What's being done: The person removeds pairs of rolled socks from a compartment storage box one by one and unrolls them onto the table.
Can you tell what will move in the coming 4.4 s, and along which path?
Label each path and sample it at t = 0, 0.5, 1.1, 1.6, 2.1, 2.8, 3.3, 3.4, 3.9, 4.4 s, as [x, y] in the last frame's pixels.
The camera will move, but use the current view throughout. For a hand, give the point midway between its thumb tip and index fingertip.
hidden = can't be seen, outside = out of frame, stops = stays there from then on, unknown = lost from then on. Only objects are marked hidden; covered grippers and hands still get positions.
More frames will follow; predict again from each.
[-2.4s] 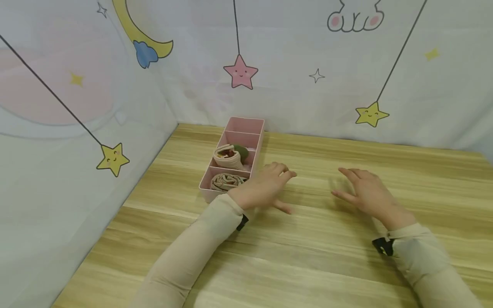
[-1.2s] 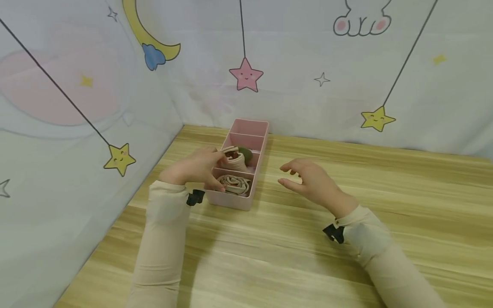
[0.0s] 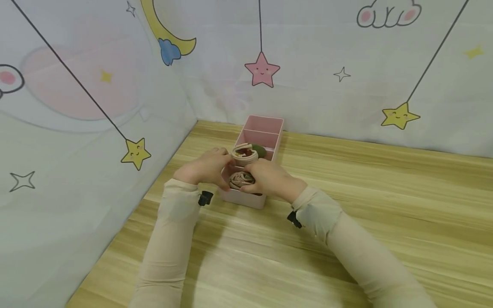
beige argyle sock: [242, 180] [242, 180] [241, 174] [246, 165] [270, 169] [298, 184] [307, 192] [311, 192] [319, 192] [317, 188]
beige argyle sock: [242, 180] [242, 180] [241, 174] [246, 165] [270, 169] [298, 184] [307, 192] [311, 192] [319, 192] [317, 192]
left hand: [228, 178] [228, 178] [229, 178] [229, 177] [232, 176] [271, 177] [293, 188] [296, 190] [305, 189] [306, 184]
right hand: [239, 183] [239, 181] [244, 172] [251, 162] [274, 166] [301, 179] [310, 186] [312, 186] [321, 183] [317, 185]

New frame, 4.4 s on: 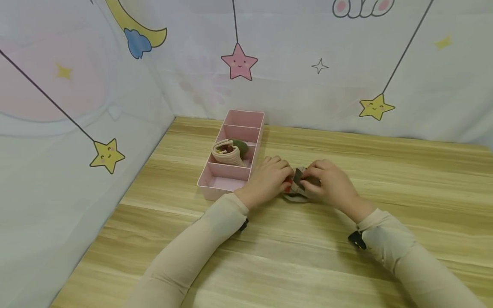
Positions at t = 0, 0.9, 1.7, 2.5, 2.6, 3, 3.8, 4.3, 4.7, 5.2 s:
beige argyle sock: [297, 183] [294, 178] [292, 177] [288, 182] stops
beige argyle sock: [297, 187] [294, 184] [292, 182] [288, 187] [288, 187] [286, 188] [287, 184] stops
left hand: [287, 179] [277, 188] [279, 196] [274, 203] [275, 205] stops
right hand: [297, 180] [300, 176] [299, 169] [290, 173] [289, 175] [287, 175] [284, 158] [282, 153] [281, 154] [279, 161]

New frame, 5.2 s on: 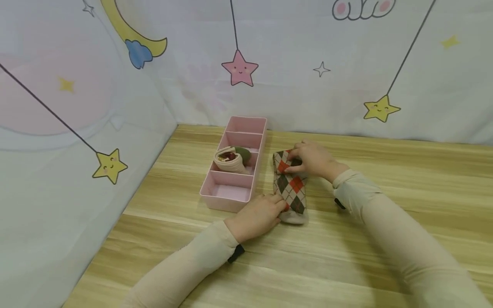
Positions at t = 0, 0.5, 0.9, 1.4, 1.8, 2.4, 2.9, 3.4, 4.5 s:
right hand: [282, 166] [287, 162] [291, 159] [291, 149] [291, 148] [287, 154] [291, 154] [290, 146] [286, 139]

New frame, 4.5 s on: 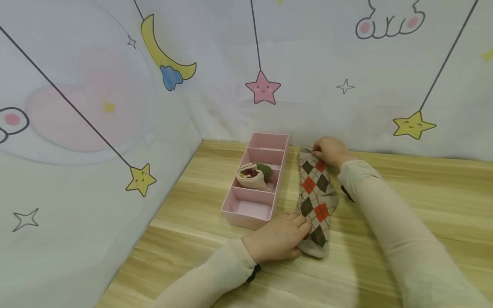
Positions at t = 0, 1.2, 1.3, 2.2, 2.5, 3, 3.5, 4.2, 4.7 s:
beige argyle sock: [317, 201] [317, 200] [317, 199] [355, 197] [359, 204] [353, 207] [353, 207] [353, 189] [353, 189]
left hand: [296, 240] [299, 241] [300, 241] [337, 244] [339, 247] [332, 246] [330, 248] [304, 222] [259, 201]
right hand: [308, 154] [313, 154] [314, 153] [347, 150] [352, 155] [346, 157] [344, 157] [336, 146] [307, 147]

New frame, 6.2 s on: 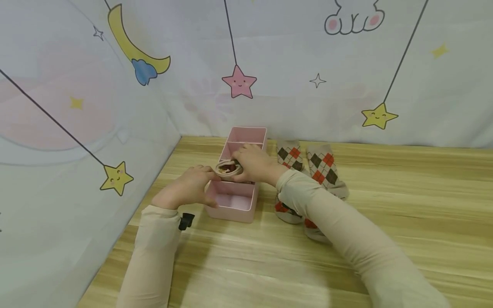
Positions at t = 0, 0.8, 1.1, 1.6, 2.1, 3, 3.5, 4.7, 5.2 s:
cream sock pair with green toes: [229, 169] [231, 168] [231, 167] [238, 162] [243, 160] [288, 166] [316, 180] [363, 219] [370, 217]
left hand: [215, 193] [215, 193] [215, 193] [216, 192] [226, 184] [261, 182] [285, 192] [336, 221] [350, 226]
right hand: [229, 170] [232, 167] [233, 166] [237, 156] [243, 153] [285, 158] [315, 173] [363, 208] [371, 212]

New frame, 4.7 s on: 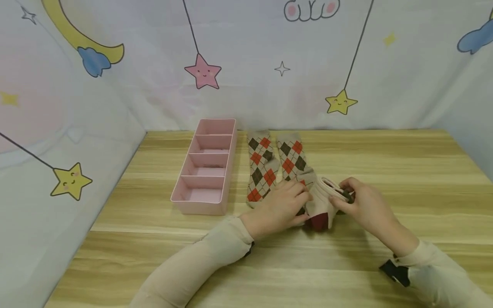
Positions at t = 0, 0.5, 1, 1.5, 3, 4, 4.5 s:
cream sock pair with green toes: [326, 202] [332, 199] [335, 206] [335, 206] [331, 193] stops
left hand: [305, 207] [317, 210] [318, 201] [317, 196] [318, 220] [318, 217] [317, 216]
right hand: [328, 192] [335, 195] [339, 200] [332, 199] [330, 182] [327, 186] [329, 179]

